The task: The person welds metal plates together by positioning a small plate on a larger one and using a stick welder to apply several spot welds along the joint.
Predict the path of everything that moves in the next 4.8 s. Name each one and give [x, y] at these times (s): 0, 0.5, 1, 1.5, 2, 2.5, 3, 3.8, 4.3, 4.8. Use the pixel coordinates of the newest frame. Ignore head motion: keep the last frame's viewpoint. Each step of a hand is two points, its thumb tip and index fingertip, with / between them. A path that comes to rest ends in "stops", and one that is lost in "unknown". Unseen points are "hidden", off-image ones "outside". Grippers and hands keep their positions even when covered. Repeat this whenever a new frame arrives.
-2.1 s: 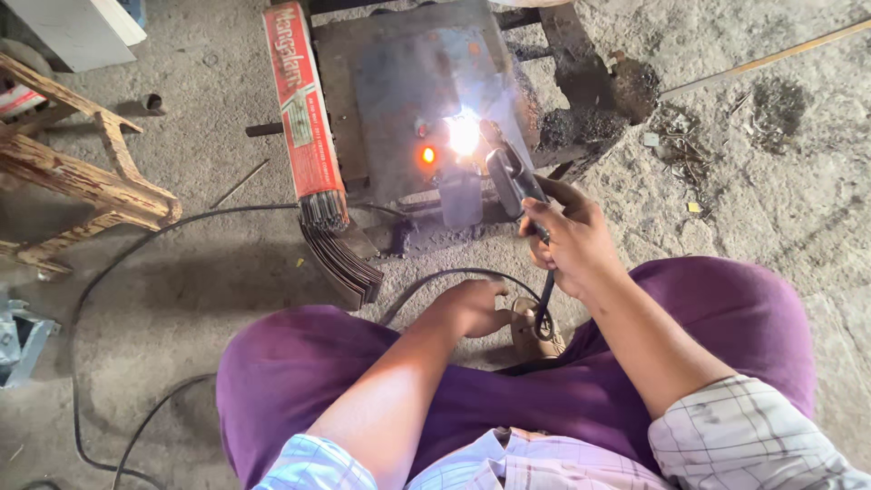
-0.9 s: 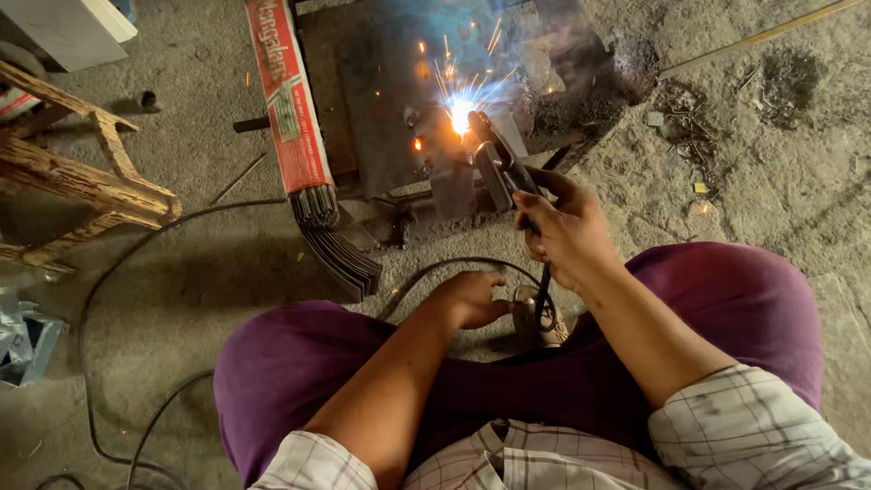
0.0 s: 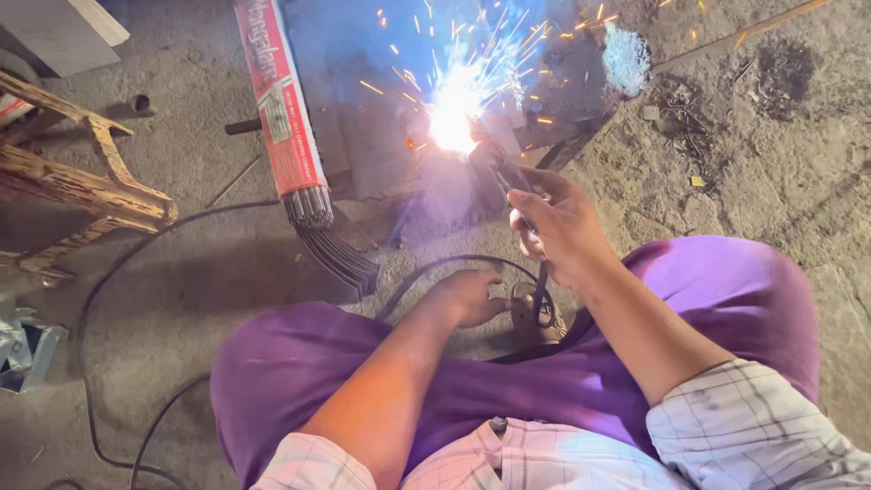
black electrode holder: [501, 169] [501, 173] [494, 166] [664, 91] [800, 151] [759, 126] [768, 133] [733, 149] [619, 249] [609, 247]
long grey welding rod: hidden hidden hidden hidden hidden hidden [313, 310] [354, 300] [454, 334] [446, 343]
left hand: [510, 309]/[496, 279] [514, 306]/[500, 276] [510, 305]/[498, 273] [365, 202]/[351, 213] [325, 199]/[317, 214] [349, 231]/[322, 234] [312, 382]/[295, 396] [371, 301]/[390, 295] [508, 307]/[485, 311] [517, 309]/[499, 307]
right hand: [514, 196]/[510, 171] [517, 194]/[512, 172] [516, 194]/[509, 170] [671, 111]/[630, 97] [729, 200]/[799, 130] [732, 166]/[773, 154] [732, 168]/[776, 144] [685, 184]/[718, 136] [595, 282]/[621, 226] [590, 279]/[615, 222]

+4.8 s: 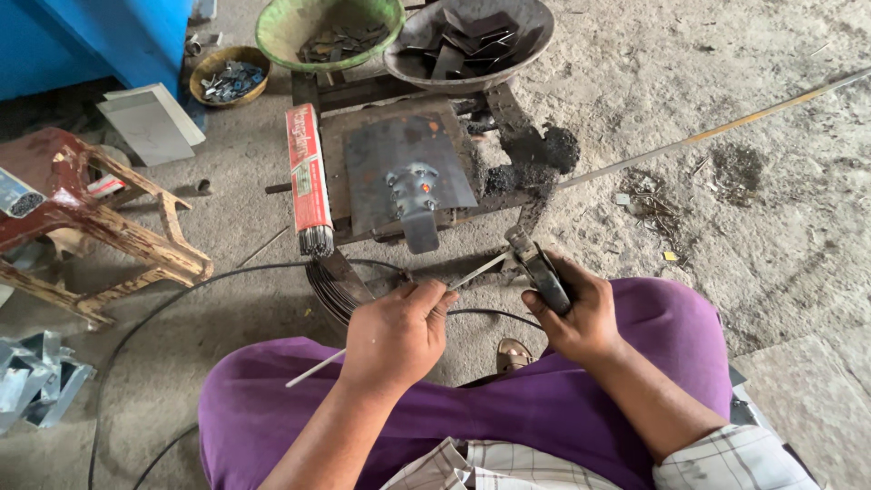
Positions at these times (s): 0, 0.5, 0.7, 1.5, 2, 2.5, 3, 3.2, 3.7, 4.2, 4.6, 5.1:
black electrode holder: [539, 272] [562, 254] [534, 265] [607, 256] [610, 255] [610, 258] [638, 255] [633, 250] [591, 229] [537, 248] [578, 218] [573, 211]
steel plate with welded tab: [406, 171] [406, 171] [406, 171] [411, 172] [397, 152] [403, 157] [424, 169] [426, 196] [419, 210] stops
long grey welding rod: [400, 317] [412, 255] [387, 220] [557, 139] [569, 137] [566, 142] [607, 130] [584, 132] [485, 170] [458, 195] [490, 175] [479, 167]
left hand: [453, 294]/[441, 293] [386, 264]/[370, 273] [356, 228]/[338, 237] [414, 247]/[439, 249] [412, 200]/[426, 204] [433, 216]/[438, 219] [366, 213]/[371, 203] [362, 245]/[367, 250] [345, 258]/[350, 260] [350, 266]/[352, 265] stops
right hand: [525, 295]/[544, 255] [552, 269]/[550, 241] [533, 297]/[522, 278] [632, 233]/[602, 246] [636, 231]/[615, 244] [634, 236]/[613, 248] [664, 239]/[636, 245] [653, 232]/[628, 246] [549, 276]/[585, 227] [513, 293]/[559, 221] [553, 252]/[574, 211] [542, 249]/[570, 207]

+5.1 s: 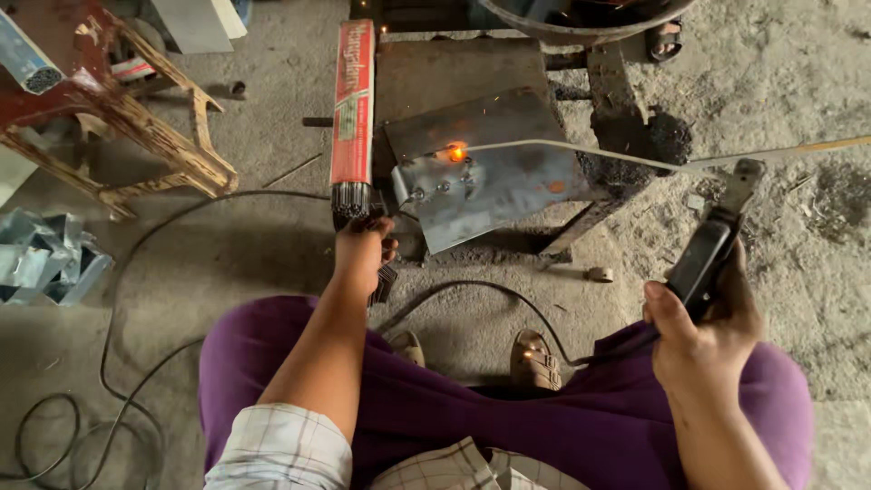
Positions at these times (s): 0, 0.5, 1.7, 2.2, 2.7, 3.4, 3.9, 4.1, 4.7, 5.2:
black electrode holder: [710, 248] [714, 240] [718, 246] [718, 251] [722, 250] [730, 246] [716, 245] [711, 243] [711, 249] [698, 256]
long grey welding rod: [592, 151] [599, 151] [622, 158] [616, 162] [612, 159] [620, 149] [611, 162] [606, 160] [600, 154] [607, 160]
right hand: [653, 287]/[702, 235] [660, 288]/[712, 233] [665, 280]/[692, 258] [663, 292]/[706, 247] [671, 290]/[708, 243] [672, 290]/[726, 234] [663, 289]/[713, 235] [656, 286]/[699, 241] [649, 288]/[694, 250] [645, 291]/[708, 232]

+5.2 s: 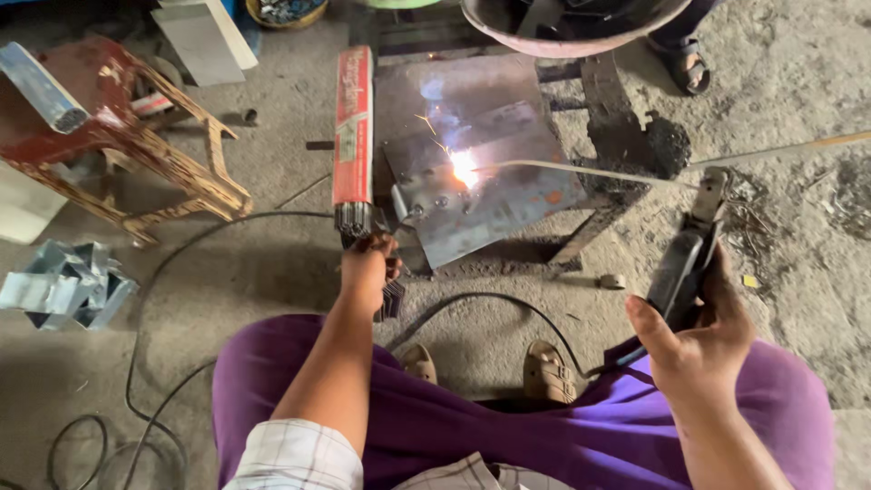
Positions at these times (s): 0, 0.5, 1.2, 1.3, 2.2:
black electrode holder: [685, 261] [686, 255] [705, 249] [747, 253] [859, 437]
steel plate with welded tab: [480, 182] [475, 178] [473, 177] [475, 177] [511, 185]
long grey welding rod: [588, 170] [590, 168] [596, 156] [623, 128] [754, 248]
left hand: [389, 239]/[391, 237] [386, 234]/[388, 230] [385, 236]/[386, 234] [383, 233]/[386, 230] [417, 218]/[424, 230]
right hand: [632, 298]/[695, 237] [633, 295]/[688, 238] [645, 288]/[685, 254] [693, 288]/[719, 256] [865, 416]/[826, 433]

